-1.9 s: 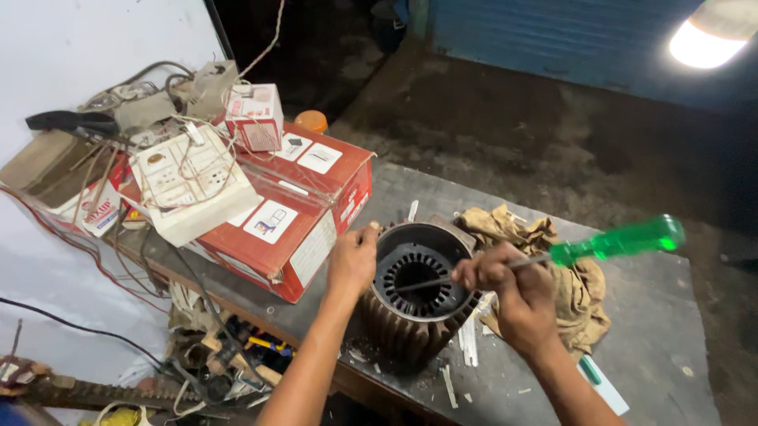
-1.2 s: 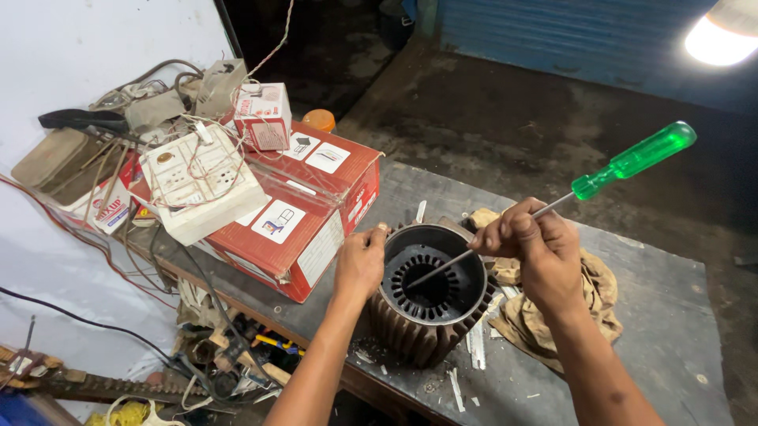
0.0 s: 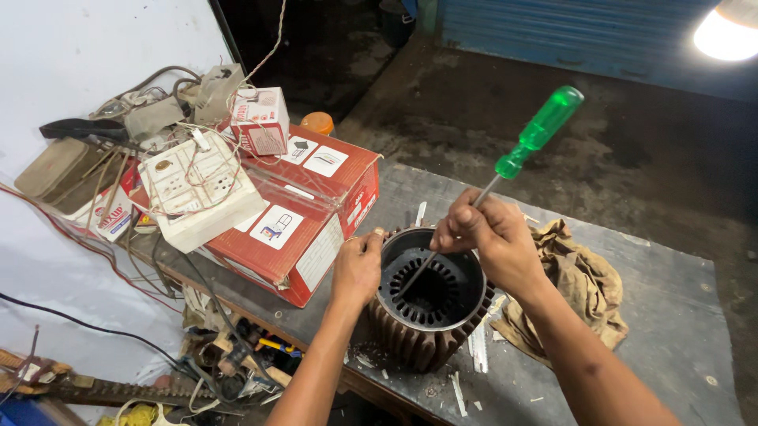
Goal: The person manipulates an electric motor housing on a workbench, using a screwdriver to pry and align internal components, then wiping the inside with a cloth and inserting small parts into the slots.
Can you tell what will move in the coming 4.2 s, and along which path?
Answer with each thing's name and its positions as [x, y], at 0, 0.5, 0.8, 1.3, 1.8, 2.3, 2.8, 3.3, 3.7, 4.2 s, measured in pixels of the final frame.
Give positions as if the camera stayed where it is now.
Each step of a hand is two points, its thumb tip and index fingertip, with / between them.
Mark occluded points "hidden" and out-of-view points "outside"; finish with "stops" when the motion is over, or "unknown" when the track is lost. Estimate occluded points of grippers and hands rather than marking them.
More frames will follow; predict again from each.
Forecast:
long green-handled screwdriver: [488, 191] [405, 233] [440, 240] [415, 232] [511, 170] [492, 183] [414, 260] [516, 133] [494, 248] [568, 152]
left hand: [378, 229]/[384, 237] [392, 238]/[390, 239] stops
right hand: [459, 208]/[459, 229] [397, 247]/[393, 256] [421, 254]/[417, 267] [410, 257]/[406, 263] [490, 178]/[485, 202] [471, 195]/[469, 216] [407, 283]/[401, 291] [507, 143]/[566, 66] [489, 222]/[475, 208] [528, 182]/[512, 191]

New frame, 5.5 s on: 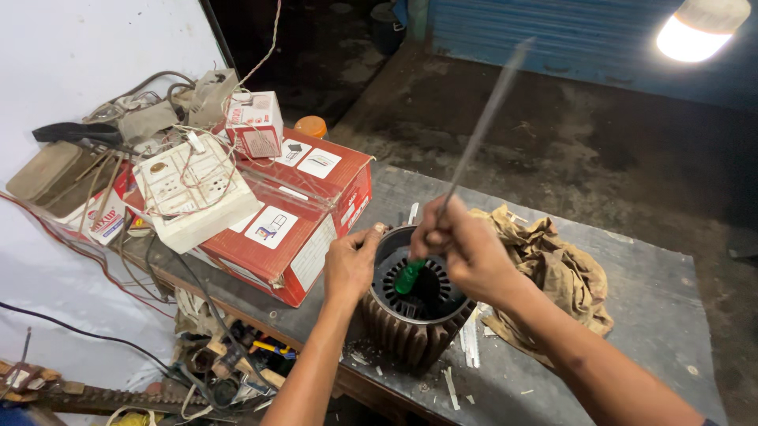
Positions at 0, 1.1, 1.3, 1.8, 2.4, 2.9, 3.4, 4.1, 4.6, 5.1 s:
long green-handled screwdriver: [462, 163] [503, 180] [482, 182] [550, 172] [513, 193] [539, 204] [526, 215] [483, 198] [570, 172] [562, 180]
right hand: [458, 251]/[431, 228] [462, 236]/[447, 219] [461, 239]/[447, 222] [486, 225]/[480, 217] [493, 256]/[477, 244] [492, 266]/[478, 257] [475, 275]/[459, 263] [460, 270]/[443, 259] [489, 216]/[491, 210] [488, 226]/[485, 221]

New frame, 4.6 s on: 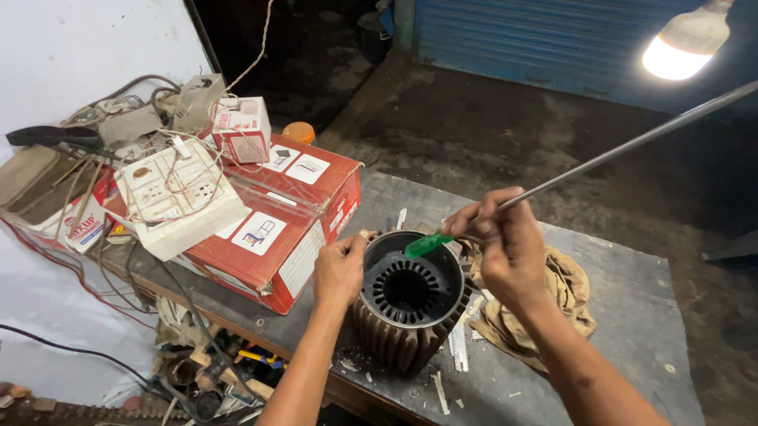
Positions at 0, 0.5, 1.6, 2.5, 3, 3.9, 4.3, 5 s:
long green-handled screwdriver: [557, 181] [549, 189] [533, 250] [484, 158] [421, 195] [438, 198] [469, 170] [441, 202]
left hand: [364, 232]/[370, 237] [364, 232]/[370, 236] [368, 232]/[373, 237] [367, 232]/[370, 237] [383, 240]/[374, 237] [382, 248]/[374, 234] stops
right hand: [479, 224]/[481, 218] [477, 233]/[475, 229] [537, 248]/[502, 226] [466, 178]/[458, 189] [418, 212]/[411, 218] [432, 216]/[425, 224] [453, 190]/[446, 200] [439, 217]/[427, 225]

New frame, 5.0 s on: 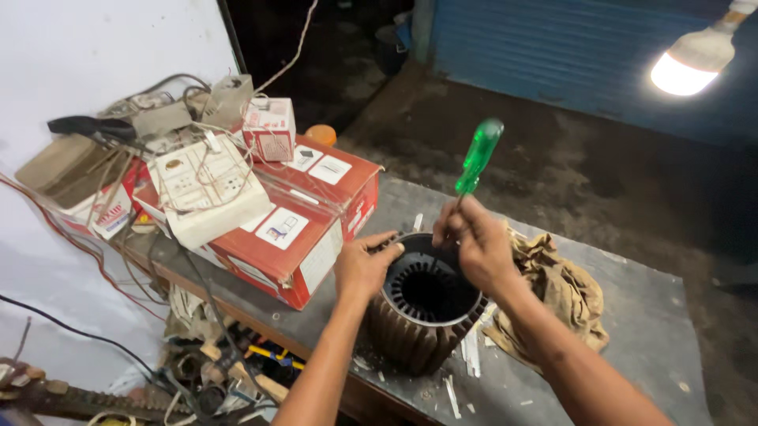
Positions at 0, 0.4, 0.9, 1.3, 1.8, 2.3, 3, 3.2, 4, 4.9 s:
long green-handled screwdriver: [459, 199] [511, 165] [520, 163] [464, 189] [495, 187] [485, 193] [496, 169] [446, 201] [441, 185] [419, 203]
left hand: [396, 243]/[388, 229] [395, 243]/[388, 231] [394, 244]/[387, 231] [394, 246]/[388, 232] [396, 247]/[390, 234] [394, 246]/[388, 232] [394, 240]/[386, 231] [397, 238]/[385, 233] [389, 229]/[383, 237] [388, 228]/[382, 234]
right hand: [457, 214]/[445, 221] [488, 183]/[479, 193] [490, 185]/[481, 193] [455, 203]/[447, 213] [478, 205]/[470, 213] [469, 206]/[460, 214] [475, 192]/[465, 199] [438, 215]/[429, 223] [433, 202]/[423, 211] [416, 226]/[413, 219]

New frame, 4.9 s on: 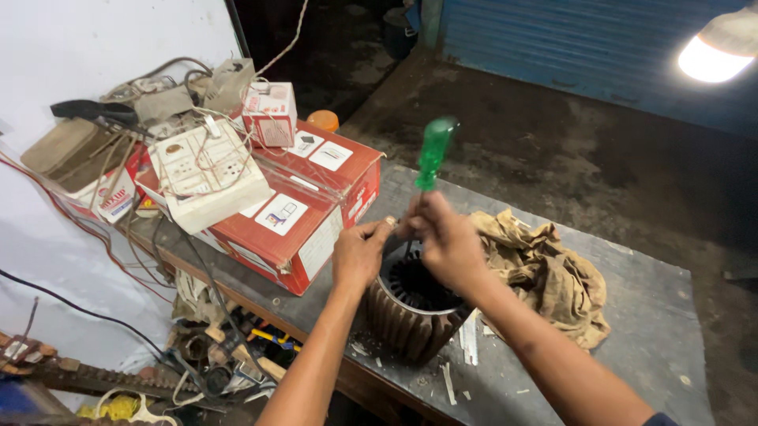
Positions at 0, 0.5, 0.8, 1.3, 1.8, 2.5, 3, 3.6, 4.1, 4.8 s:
long green-handled screwdriver: [422, 196] [466, 161] [429, 196] [419, 203] [450, 185] [430, 189] [425, 203] [443, 187] [409, 230] [443, 197]
right hand: [419, 220]/[415, 213] [442, 190]/[443, 188] [420, 221]/[416, 214] [416, 233]/[412, 221] [439, 216]/[435, 212] [424, 218]/[422, 213] [428, 234]/[413, 224] [434, 222]/[427, 214] [416, 261]/[396, 246] [436, 232]/[429, 226]

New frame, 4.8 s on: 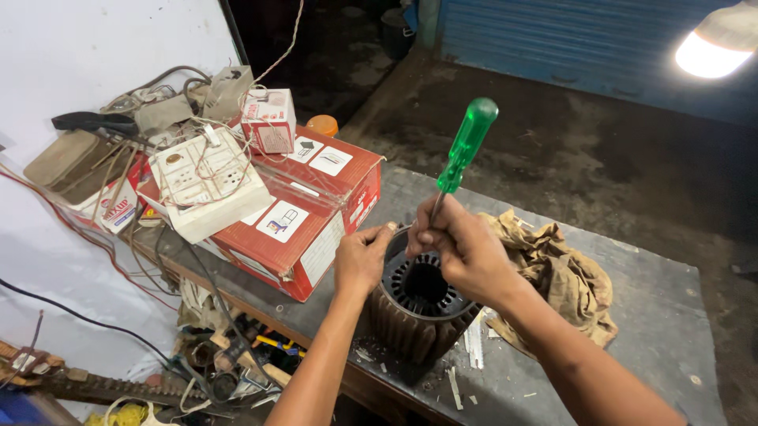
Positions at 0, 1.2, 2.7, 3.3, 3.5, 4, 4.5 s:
long green-handled screwdriver: [442, 198] [418, 231] [482, 179] [527, 192] [486, 242] [514, 237] [470, 253]
right hand: [436, 233]/[429, 228] [429, 266]/[408, 255] [465, 224]/[459, 211] [505, 235]/[502, 230] [483, 270]/[472, 264] [490, 265]/[487, 261] [477, 274]/[464, 269]

